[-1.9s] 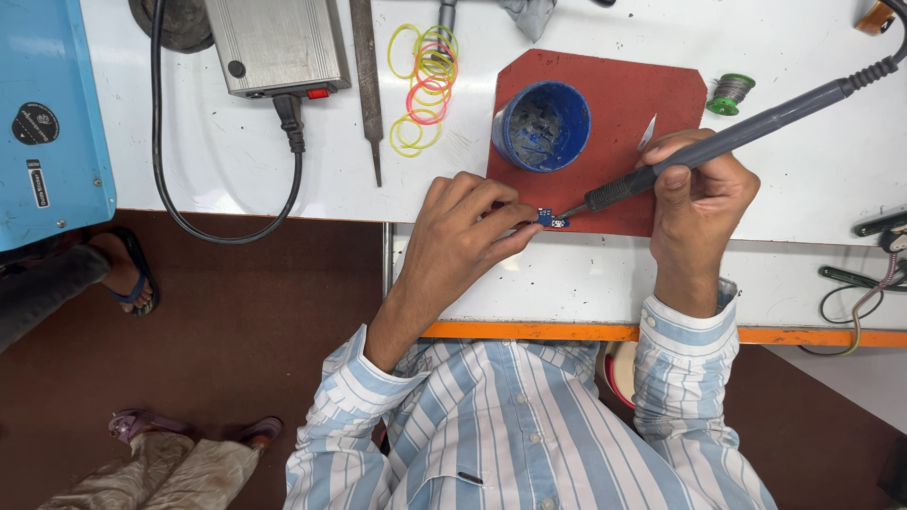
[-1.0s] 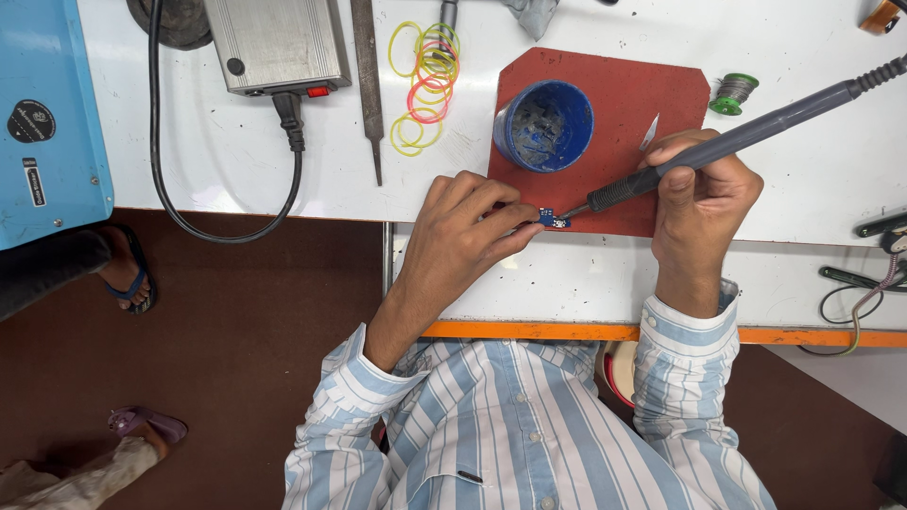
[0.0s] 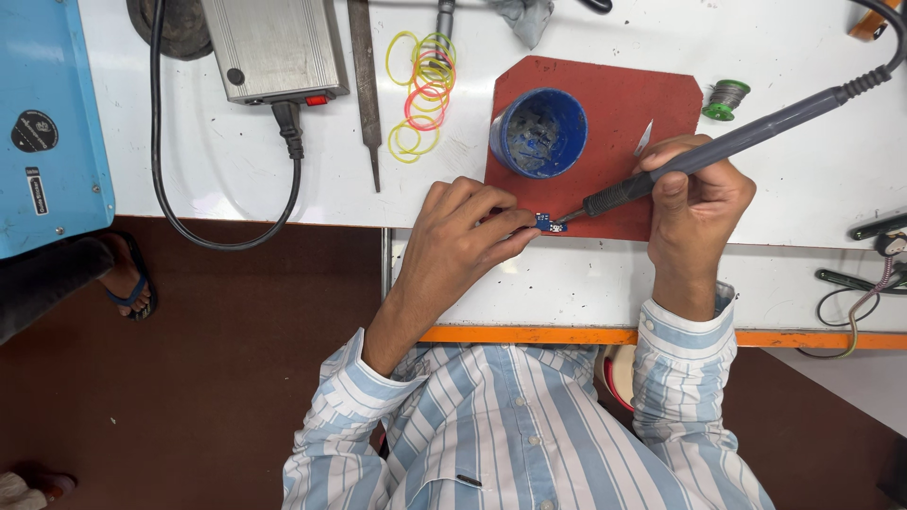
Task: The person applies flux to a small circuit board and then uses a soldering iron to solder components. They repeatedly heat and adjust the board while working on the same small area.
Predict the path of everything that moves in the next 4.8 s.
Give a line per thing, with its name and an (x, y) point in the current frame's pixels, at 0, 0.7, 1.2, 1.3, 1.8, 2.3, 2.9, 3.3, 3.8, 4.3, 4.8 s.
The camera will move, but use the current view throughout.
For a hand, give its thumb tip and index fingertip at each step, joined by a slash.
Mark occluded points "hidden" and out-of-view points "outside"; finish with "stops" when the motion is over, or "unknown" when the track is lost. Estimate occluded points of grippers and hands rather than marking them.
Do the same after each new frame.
grey soldering iron: (721, 147) (706, 148) (702, 149) (702, 149) (708, 146) (709, 147) (712, 147) stops

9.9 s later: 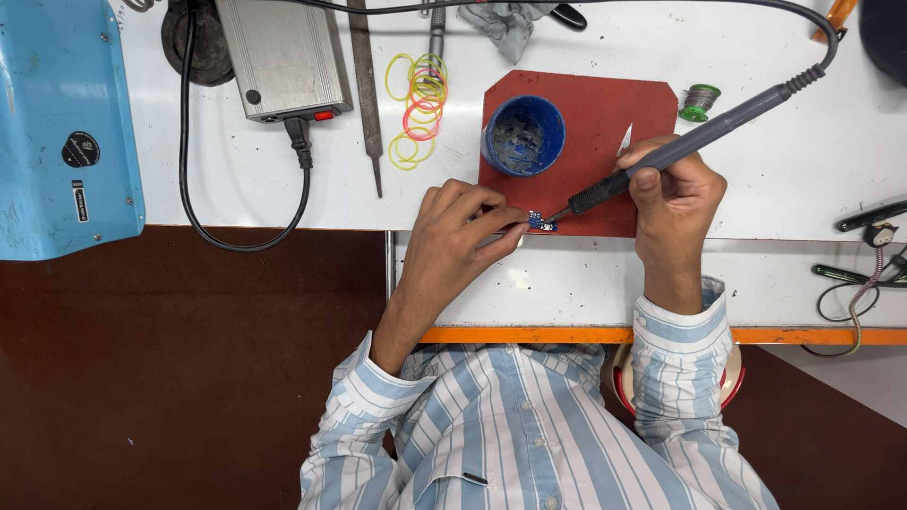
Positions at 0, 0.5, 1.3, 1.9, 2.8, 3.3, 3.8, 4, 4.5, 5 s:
left hand: (524, 237)/(519, 220) (523, 238)/(518, 222) (522, 236)/(519, 222) (522, 235)/(519, 221) (523, 236)/(518, 222) (522, 235)/(517, 221) (522, 238)/(522, 210) (516, 292)/(500, 277) (535, 329)/(529, 323) (415, 301)/(399, 296)
right hand: (639, 176)/(626, 165) (640, 175)/(626, 164) (641, 178)/(628, 164) (641, 180)/(627, 168) (642, 178)/(628, 166) (644, 176)/(627, 165) (640, 175)/(627, 164) (637, 176)/(624, 165) (639, 170)/(625, 159) (625, 163)/(620, 162)

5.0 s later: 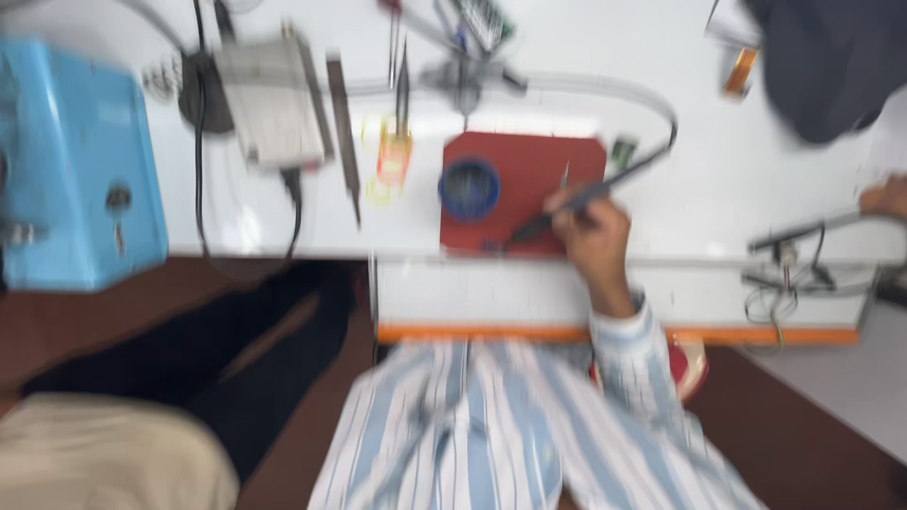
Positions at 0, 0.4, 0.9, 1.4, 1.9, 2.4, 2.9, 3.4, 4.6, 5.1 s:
left hand: (395, 311)/(383, 306) (447, 281)/(430, 266) (557, 401)/(571, 377) (477, 262)/(478, 244) (482, 257)/(476, 244) (481, 260)/(477, 246) stops
right hand: (554, 209)/(556, 204) (552, 193)/(551, 184) (554, 209)/(548, 196) (560, 213)/(553, 200) (561, 216)/(555, 202) (561, 219)/(555, 207) (562, 220)/(558, 206) (580, 213)/(569, 204) (568, 220)/(562, 209) (567, 222)/(560, 209)

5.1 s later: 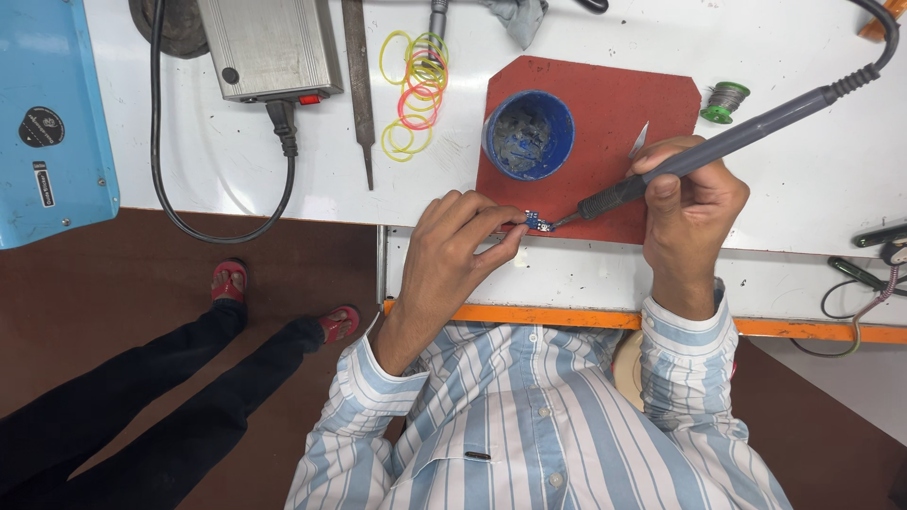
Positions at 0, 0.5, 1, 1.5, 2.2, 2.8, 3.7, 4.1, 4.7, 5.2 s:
grey soldering iron: (711, 149) (709, 147) (706, 150) (706, 148) (710, 150) (704, 152) (705, 155) (712, 157) (687, 118) (598, 92)
left hand: (520, 239)/(517, 221) (520, 233)/(516, 216) (521, 233)/(518, 217) (521, 235)/(514, 218) (520, 235)/(514, 219) (521, 233)/(517, 219) (524, 234)/(517, 219) (525, 235)/(518, 222) (507, 224)/(506, 206) (589, 185)/(584, 143)
right hand: (661, 183)/(641, 168) (663, 181)/(641, 170) (660, 181)/(641, 167) (659, 181)/(641, 166) (666, 181)/(644, 166) (649, 187)/(635, 169) (648, 189)/(635, 171) (656, 195)/(639, 173) (692, 132)/(647, 149) (681, 123)/(647, 81)

